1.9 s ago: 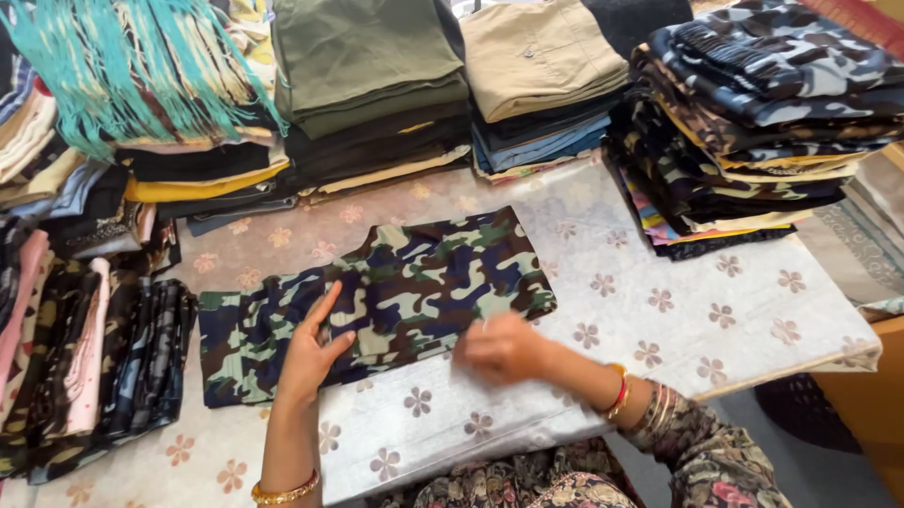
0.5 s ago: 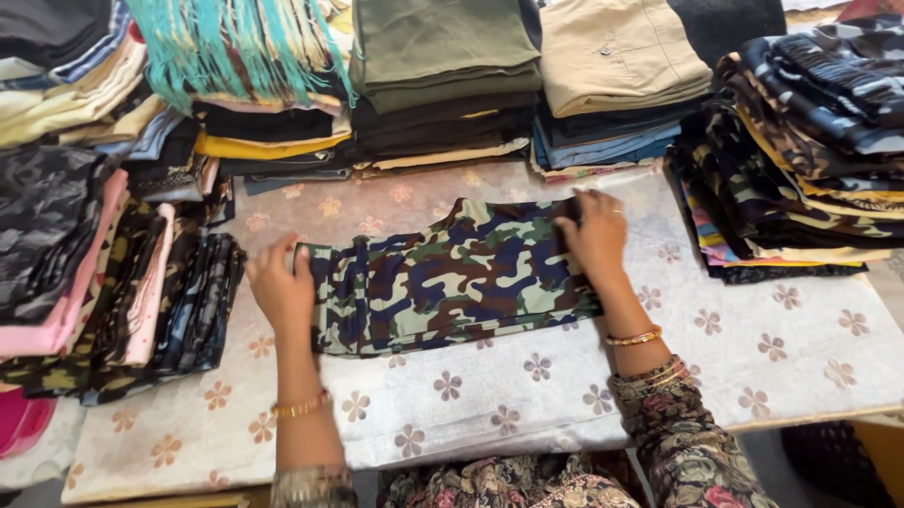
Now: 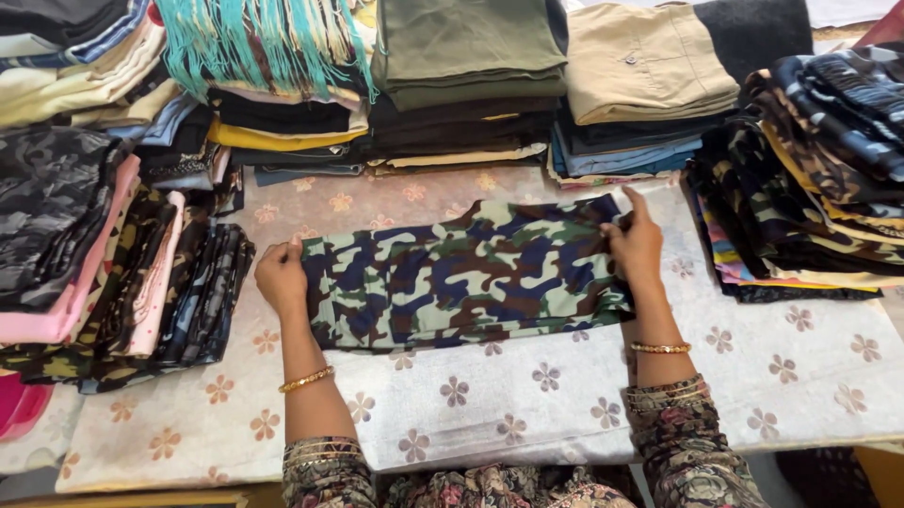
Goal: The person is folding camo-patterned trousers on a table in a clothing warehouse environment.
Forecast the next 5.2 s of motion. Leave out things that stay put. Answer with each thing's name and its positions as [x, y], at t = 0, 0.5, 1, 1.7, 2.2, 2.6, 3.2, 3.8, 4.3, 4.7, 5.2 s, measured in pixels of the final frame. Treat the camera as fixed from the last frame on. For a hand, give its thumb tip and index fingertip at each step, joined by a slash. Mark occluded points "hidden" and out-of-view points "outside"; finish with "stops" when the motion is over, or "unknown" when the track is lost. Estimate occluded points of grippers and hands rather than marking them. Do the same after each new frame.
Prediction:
green and navy camo trousers: [463, 275] [469, 277] [467, 275] [459, 277] [464, 277] [467, 276] [496, 277] [449, 276] [432, 278] [432, 274] [420, 221]
left hand: [297, 238]/[296, 247] [445, 256]/[437, 227] [398, 265]/[375, 241] [372, 265]/[360, 237] [455, 283]/[440, 244] [458, 281]/[441, 239] [457, 262]/[456, 247] [404, 268]/[401, 240] [390, 270]/[363, 277] [396, 266]/[364, 243] [398, 203]/[373, 157]
right hand: [602, 226]/[625, 189] [511, 264]/[517, 220] [502, 272]/[504, 228] [494, 286]/[494, 253] [549, 254]/[569, 210] [573, 264]/[587, 212] [595, 245]/[607, 191] [438, 289]/[430, 241] [467, 285]/[463, 250] [468, 282]/[465, 251] [561, 229]/[574, 200]

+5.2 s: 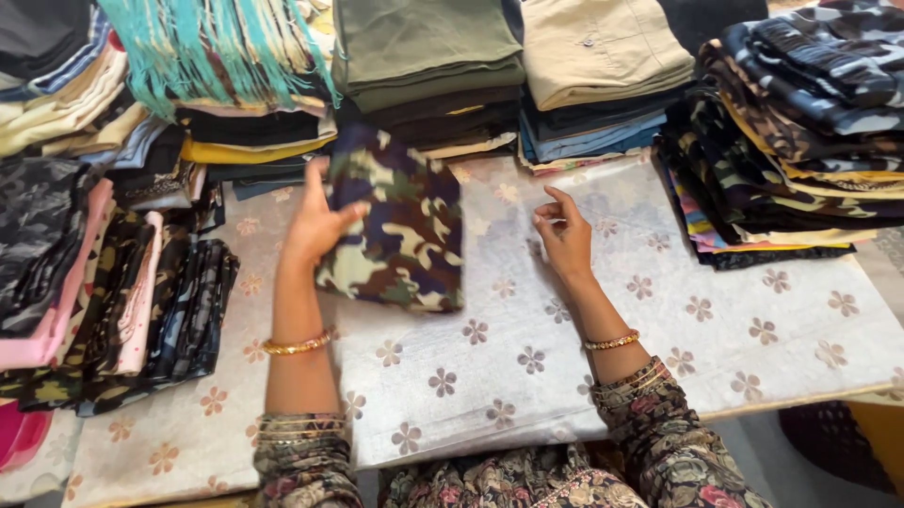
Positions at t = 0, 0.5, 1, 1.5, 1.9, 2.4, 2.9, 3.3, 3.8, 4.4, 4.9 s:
green and navy camo trousers: [393, 223] [448, 259] [437, 258] [437, 262] [440, 258] [439, 264] [439, 264] [439, 264] [430, 273] [438, 267] [448, 266]
left hand: [367, 207]/[338, 165] [504, 356]/[492, 289] [447, 319]/[463, 271] [441, 274]/[446, 256] [450, 304]/[458, 273] [506, 303]/[493, 261] [518, 334]/[506, 271] [408, 253]/[409, 240] [381, 246]/[342, 224] [386, 236]/[360, 198] [380, 246]/[377, 239]
right hand: [535, 216]/[544, 186] [541, 215]/[543, 197] [479, 272]/[483, 231] [474, 291]/[473, 235] [504, 290]/[483, 265] [454, 221]/[451, 199] [456, 211]/[460, 184] [459, 213]/[471, 175] [478, 297]/[489, 237] [498, 290]/[516, 240] [499, 285]/[534, 229]

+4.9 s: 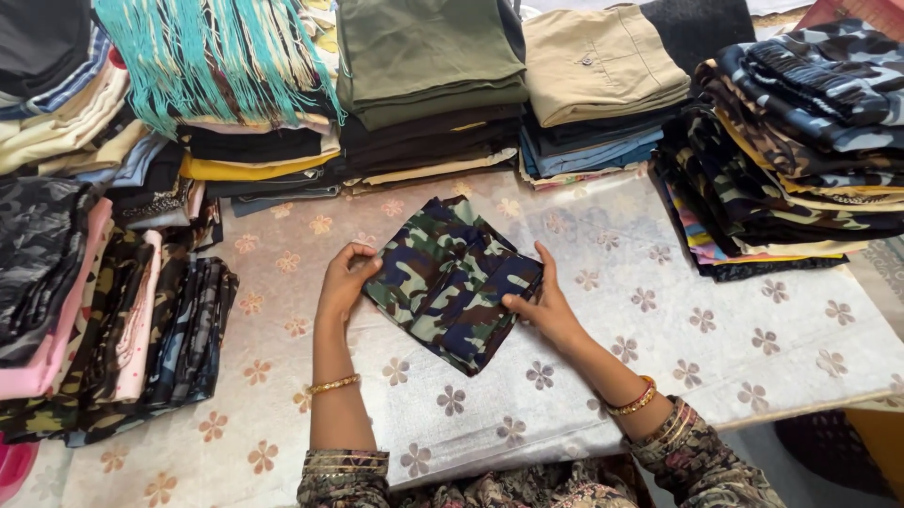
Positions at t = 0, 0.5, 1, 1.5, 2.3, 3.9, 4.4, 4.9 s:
green and navy camo trousers: [452, 282] [455, 292] [452, 292] [335, 307] outside outside stops
left hand: [379, 262]/[376, 255] [407, 290]/[408, 249] [410, 295]/[412, 247] [288, 323]/[294, 256] outside unknown
right hand: [503, 300]/[536, 244] [507, 299]/[531, 242] [498, 316]/[503, 257] [417, 332]/[407, 287] outside [447, 289]/[436, 260] [450, 292]/[438, 265] [444, 307]/[425, 277]

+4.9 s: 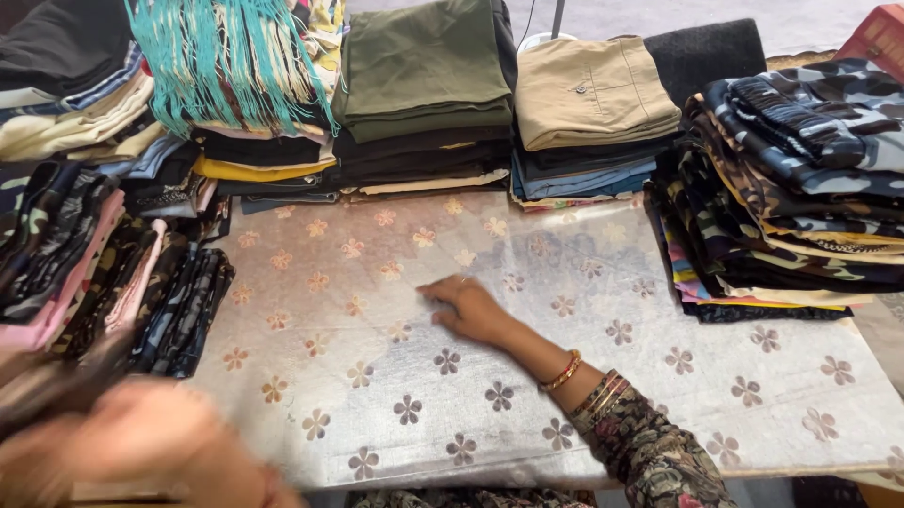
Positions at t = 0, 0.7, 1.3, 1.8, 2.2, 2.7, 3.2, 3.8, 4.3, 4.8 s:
brown and black camo trousers: hidden [398, 343] [434, 292] [442, 273] [447, 284] [441, 278] [432, 288] [435, 301] [443, 318] [442, 326]
right hand: [433, 320]/[418, 290] [567, 207]/[559, 205] [464, 284]/[460, 265] [468, 285]/[464, 271] [506, 242]/[510, 221] [437, 320]/[431, 290] [471, 306]/[446, 284] [579, 255]/[592, 181] [522, 262]/[502, 239] [472, 287]/[455, 267]

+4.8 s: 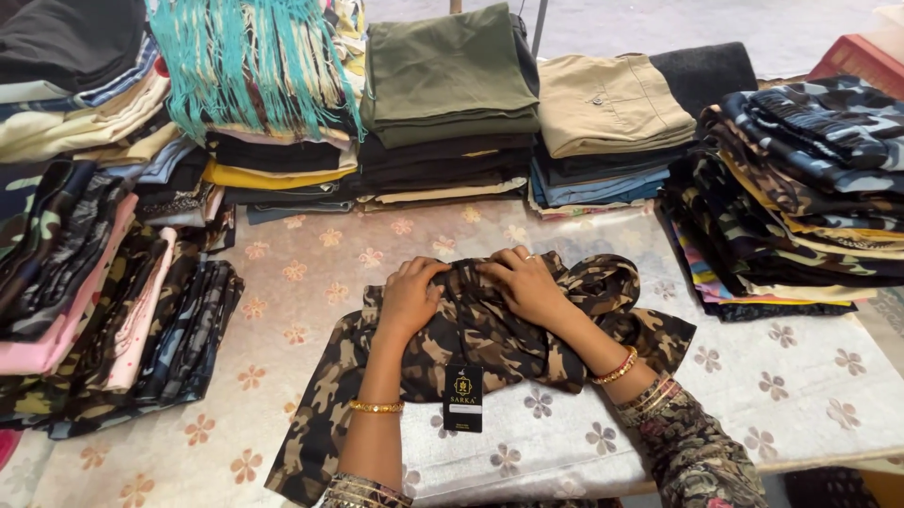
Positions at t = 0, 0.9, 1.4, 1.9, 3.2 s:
brown and black camo trousers: [473, 327] [466, 323] [482, 330] [491, 317] [489, 343]
left hand: [440, 287]/[446, 267] [449, 288]/[446, 279] [446, 277]/[441, 272] [422, 289]/[414, 277] [480, 308]/[487, 270]
right hand: [498, 290]/[480, 270] [459, 357]/[444, 311] [512, 287]/[506, 271] [565, 234]/[572, 213] [484, 310]/[493, 289]

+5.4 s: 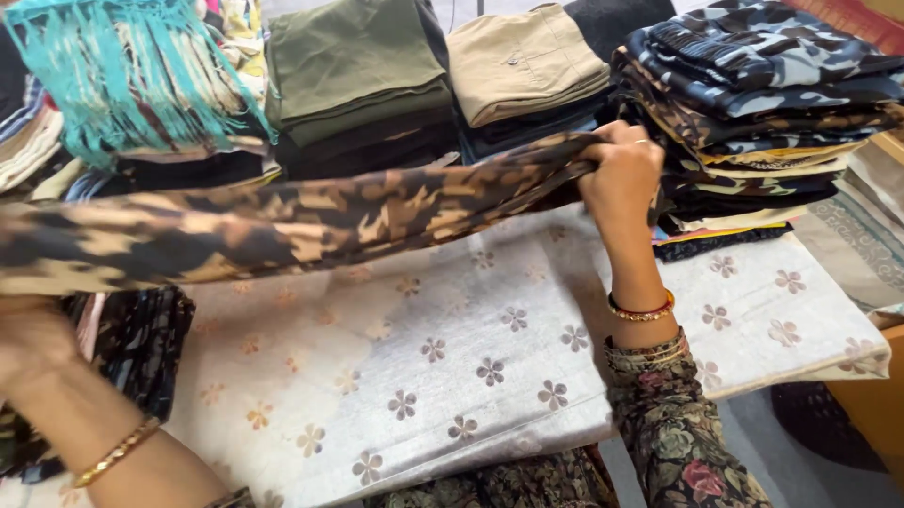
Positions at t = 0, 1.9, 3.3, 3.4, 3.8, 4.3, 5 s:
brown and black camo trousers: [304, 226] [349, 348] [386, 322] [386, 320] [387, 328] stops
right hand: [585, 159]/[584, 154] [614, 173]/[612, 167] [611, 176]/[615, 172] [612, 181]/[613, 182] [593, 213]/[586, 203] [624, 176]/[624, 172] [561, 366]/[537, 323]

